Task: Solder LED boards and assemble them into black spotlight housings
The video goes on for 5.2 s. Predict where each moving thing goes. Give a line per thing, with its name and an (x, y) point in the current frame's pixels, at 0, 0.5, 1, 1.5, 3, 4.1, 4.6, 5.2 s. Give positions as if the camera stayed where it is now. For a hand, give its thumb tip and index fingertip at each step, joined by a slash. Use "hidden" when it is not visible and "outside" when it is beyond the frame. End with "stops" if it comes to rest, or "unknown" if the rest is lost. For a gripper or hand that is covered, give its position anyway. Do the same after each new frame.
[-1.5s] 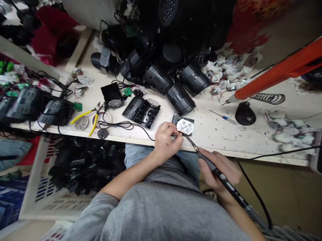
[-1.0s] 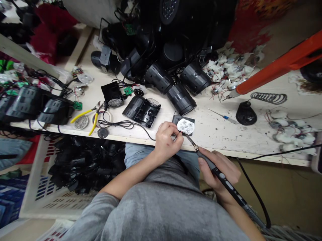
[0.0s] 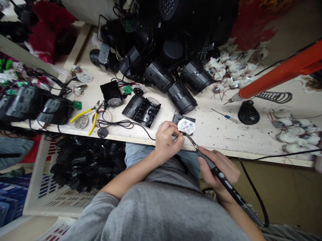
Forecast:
grey soldering iron: (221, 176) (222, 178) (231, 182) (217, 160) (279, 161) (279, 151) (277, 180) (237, 181)
right hand: (201, 155)/(198, 148) (201, 157)/(199, 149) (207, 158)/(205, 150) (203, 143)/(203, 135) (261, 140)/(262, 131) (264, 134)/(266, 129) (248, 152)/(262, 144) (212, 161)/(209, 154)

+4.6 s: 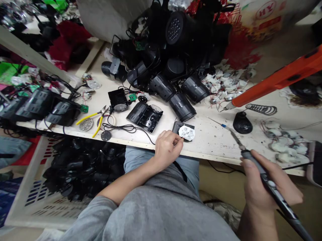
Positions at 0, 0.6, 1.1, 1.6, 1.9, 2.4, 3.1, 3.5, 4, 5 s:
grey soldering iron: (269, 183) (233, 184) (225, 177) (222, 177) (221, 178) (226, 183) (228, 182) (225, 180) (224, 178) (223, 179)
left hand: (180, 138)/(180, 143) (180, 139)/(180, 144) (180, 139)/(179, 144) (180, 139)/(180, 144) (180, 139)/(180, 144) (180, 139)/(180, 143) (185, 144)/(183, 144) (184, 141)/(184, 143) stops
right hand: (243, 158)/(254, 149) (210, 165)/(207, 157) (205, 160)/(202, 153) (203, 160)/(200, 152) (203, 161)/(200, 154) (206, 164)/(204, 157) (208, 163)/(205, 157) (206, 162)/(203, 155) stops

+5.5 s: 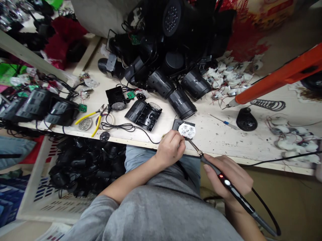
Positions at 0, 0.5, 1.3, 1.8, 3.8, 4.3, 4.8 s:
grey soldering iron: (226, 182) (238, 187) (224, 178) (221, 175) hidden hidden outside
orange electric screwdriver: (278, 78) (278, 78) (278, 78) (278, 78) (278, 78) (278, 78) (307, 62)
left hand: (182, 139)/(184, 142) (182, 139)/(184, 142) (182, 140)/(184, 142) (182, 139)/(184, 141) (106, 138)/(93, 137) (109, 134)/(101, 134) (111, 133)/(101, 134)
right hand: (207, 163)/(204, 156) (214, 164)/(212, 157) (206, 160)/(203, 154) (205, 160)/(201, 153) unknown

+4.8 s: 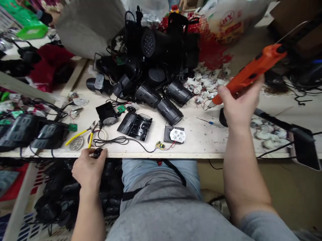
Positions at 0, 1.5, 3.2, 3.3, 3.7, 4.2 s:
orange electric screwdriver: (249, 74) (273, 150) hidden (280, 153) (265, 121) (263, 119)
black round perforated disc: (97, 153) (187, 168) (181, 165) (176, 160) (172, 135) (179, 135)
left hand: (105, 148)/(94, 151) (196, 176)/(194, 146) (178, 158)/(186, 149) (176, 154)/(179, 146) (178, 138)/(174, 127) (184, 139)/(183, 126)
right hand: (215, 90)/(246, 72) (240, 143)/(253, 134) unknown

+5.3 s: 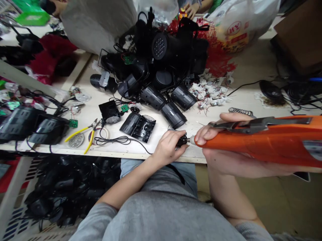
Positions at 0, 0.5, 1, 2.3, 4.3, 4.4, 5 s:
orange electric screwdriver: (259, 139) (246, 133) (240, 133) (254, 126) (203, 107) stops
white LED board with motor: hidden hidden hidden hidden (159, 132) (153, 127) (143, 128)
small green circuit board with wires: hidden hidden hidden hidden (160, 143) (157, 138) (152, 138)
open black housing half: (145, 128) (145, 128) (145, 128) (145, 128) (145, 128) (145, 128) (144, 134)
right hand: outside/(224, 116) (299, 161)/(220, 115) (299, 161)/(210, 116) (300, 149)/(219, 106) (167, 133)/(172, 134) (159, 128)/(165, 129) (151, 128)/(155, 127)

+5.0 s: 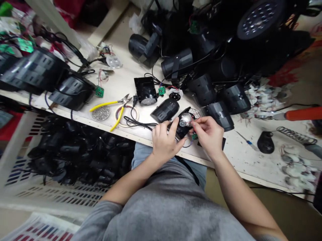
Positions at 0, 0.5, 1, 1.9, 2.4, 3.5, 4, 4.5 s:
small green circuit board with wires: (194, 136) (199, 139) (199, 140) (199, 140) (201, 140) (200, 141) (202, 138) (200, 137)
left hand: (188, 137)/(177, 118) (193, 138)/(177, 117) (195, 139)/(179, 117) (196, 139)/(181, 117) (198, 139)/(182, 117) (200, 140)/(183, 118) stops
right hand: (192, 123)/(195, 123) (196, 123)/(200, 124) (196, 123)/(200, 124) (197, 123)/(202, 125) (198, 124)/(203, 125) (196, 124)/(200, 126) (200, 123)/(200, 124) (198, 123)/(196, 125)

